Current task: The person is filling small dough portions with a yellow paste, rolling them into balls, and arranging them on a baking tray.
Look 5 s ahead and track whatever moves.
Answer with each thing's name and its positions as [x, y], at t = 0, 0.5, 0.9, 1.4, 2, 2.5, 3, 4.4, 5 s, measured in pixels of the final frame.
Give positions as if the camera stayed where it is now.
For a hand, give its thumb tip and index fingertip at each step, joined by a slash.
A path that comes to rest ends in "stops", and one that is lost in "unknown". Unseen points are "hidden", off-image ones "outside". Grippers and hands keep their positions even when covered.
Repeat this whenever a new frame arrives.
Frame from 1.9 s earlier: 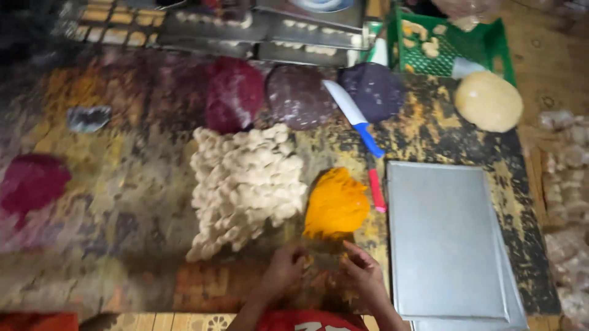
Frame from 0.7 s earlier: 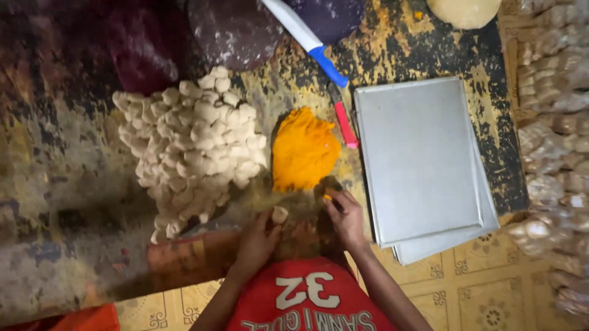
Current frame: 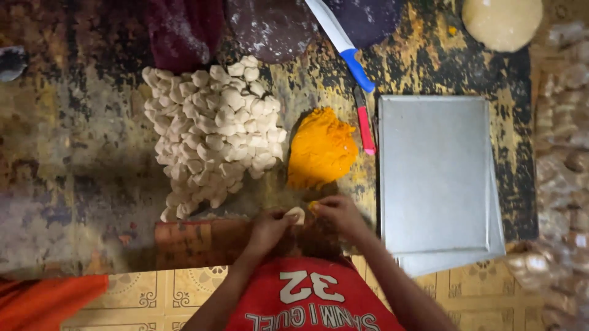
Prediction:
small dough ball: [295, 215] [306, 192] [306, 207] [307, 208] [314, 219] [315, 213] [328, 214] [409, 128] [409, 128]
small dough ball: hidden hidden hidden hidden hidden hidden hidden [279, 204] [308, 219]
left hand: [302, 217]/[296, 213] [307, 195]/[303, 196] [300, 211]/[306, 215] [303, 223]/[306, 218] [311, 226]/[313, 222] [320, 230]/[316, 204] [321, 212]/[318, 197] [286, 218]/[280, 208] [310, 219]/[309, 219]
right hand: [312, 210]/[315, 208] [322, 215]/[312, 201] [311, 218]/[310, 205] [310, 217]/[306, 209] [317, 214]/[320, 208] [311, 219]/[312, 214] [335, 214]/[335, 200] [344, 185]/[342, 172] [334, 213]/[326, 208]

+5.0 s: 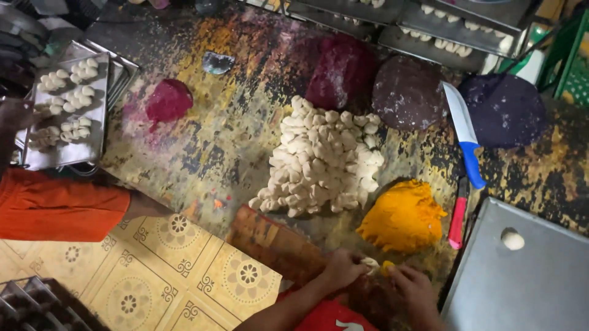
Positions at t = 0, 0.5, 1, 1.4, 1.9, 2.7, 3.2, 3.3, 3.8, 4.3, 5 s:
small dough ball: [370, 266] [364, 243] [371, 255] [375, 257] [376, 271] [380, 268] [508, 256] [517, 257] [509, 255] stops
small dough ball: hidden hidden hidden hidden hidden hidden hidden hidden [349, 199] [351, 268] [384, 248]
left hand: [370, 268]/[369, 268] [365, 247]/[361, 242] [365, 257]/[372, 248] [375, 263]/[378, 251] [378, 271]/[381, 266] [378, 265]/[386, 247] [401, 266]/[405, 256] [386, 260]/[390, 252] [347, 203]/[342, 201] [349, 282]/[351, 264] [379, 254]/[375, 246]
right hand: [393, 278]/[388, 269] [377, 266]/[373, 253] [368, 262]/[375, 253] [380, 266]/[382, 253] [380, 273]/[377, 269] [394, 270]/[398, 262] [505, 261]/[513, 262] [506, 252]/[516, 250] [410, 269]/[410, 268] [420, 244]/[424, 237] [379, 273]/[379, 258]

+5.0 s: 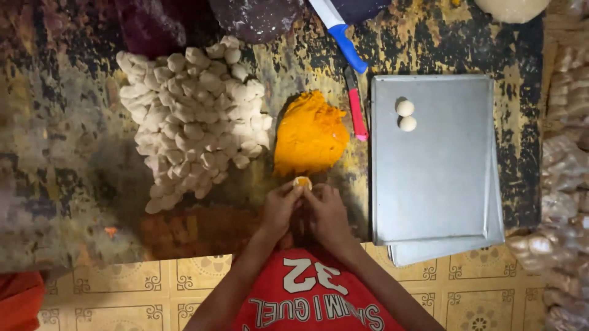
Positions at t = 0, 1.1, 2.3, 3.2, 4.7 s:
small dough ball: [302, 184] [310, 194] [360, 168] [422, 109] [422, 109]
small dough ball: hidden hidden hidden [273, 194] [272, 207]
left hand: [304, 187]/[299, 180] [311, 197]/[314, 190] [332, 183]/[330, 172] [283, 198]/[275, 184] [279, 216]/[274, 187]
right hand: [311, 206]/[305, 193] [326, 207]/[311, 191] [359, 177]/[362, 170] [338, 169]/[341, 162] [318, 186]/[320, 185]

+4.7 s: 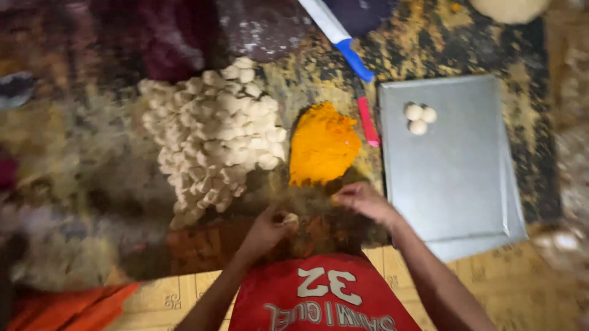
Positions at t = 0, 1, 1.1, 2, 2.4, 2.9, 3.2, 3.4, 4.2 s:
small dough ball: [290, 219] [324, 191] [321, 195] [324, 200] [329, 208] [329, 199] [327, 199] [338, 202] [431, 125]
left hand: [297, 227]/[290, 199] [331, 197]/[327, 186] [328, 206]/[326, 189] [323, 206]/[323, 191] [328, 207]/[331, 202] [334, 218]/[335, 194] [325, 203]/[322, 183] [333, 200]/[326, 185] [312, 199]/[311, 192]
right hand: [334, 195]/[335, 194] [330, 197]/[325, 190] [326, 205]/[321, 193] [328, 206]/[323, 190] [334, 211]/[328, 203] [332, 211]/[331, 202] [331, 197]/[334, 190] [347, 203]/[347, 189] [430, 122]/[435, 121]

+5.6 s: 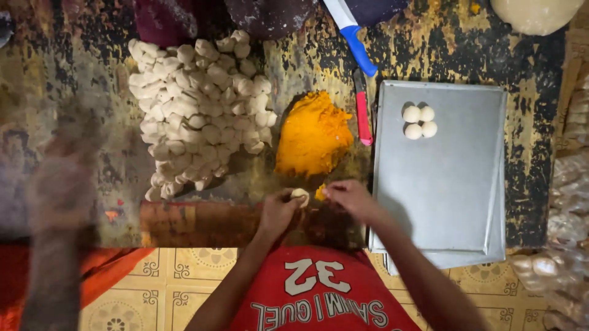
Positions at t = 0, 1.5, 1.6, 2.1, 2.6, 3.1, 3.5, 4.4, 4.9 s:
small dough ball: [300, 197] [313, 202] [316, 202] [309, 197] [356, 179] [435, 116] stops
left hand: [309, 200]/[304, 193] [313, 203]/[315, 196] [313, 204]/[314, 199] [308, 199]/[310, 180] [337, 185]/[334, 174] [264, 183]/[266, 180] [184, 130]/[186, 127] [297, 195]/[294, 187] [301, 202]/[301, 187]
right hand: [326, 195]/[323, 194] [317, 205]/[321, 207] [318, 203]/[322, 206] [311, 200]/[312, 194] [359, 180]/[362, 171] [441, 118]/[443, 122] [346, 181]/[345, 179] [314, 204]/[310, 207] [298, 201]/[299, 189]

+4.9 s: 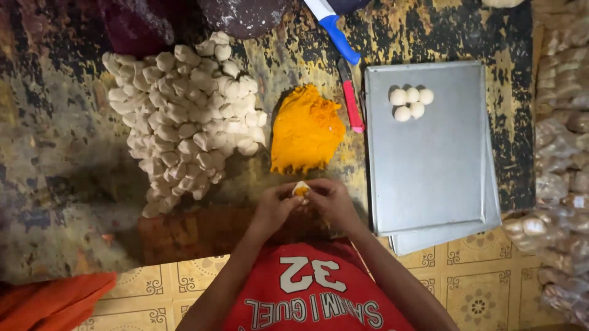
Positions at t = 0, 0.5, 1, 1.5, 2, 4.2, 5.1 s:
small dough ball: [300, 189] [299, 192] [316, 198] [310, 188] [345, 183] [419, 113] [419, 113]
left hand: [305, 198]/[302, 183] [298, 196]/[300, 186] [314, 197]/[314, 192] [309, 196]/[308, 175] [331, 184]/[325, 174] [171, 174]/[167, 165] [285, 219]/[280, 214]
right hand: [302, 197]/[302, 185] [304, 206]/[298, 190] [320, 197]/[318, 195] [309, 194]/[310, 189] [346, 184]/[347, 172] [299, 199]/[300, 191] [296, 174]/[302, 169]

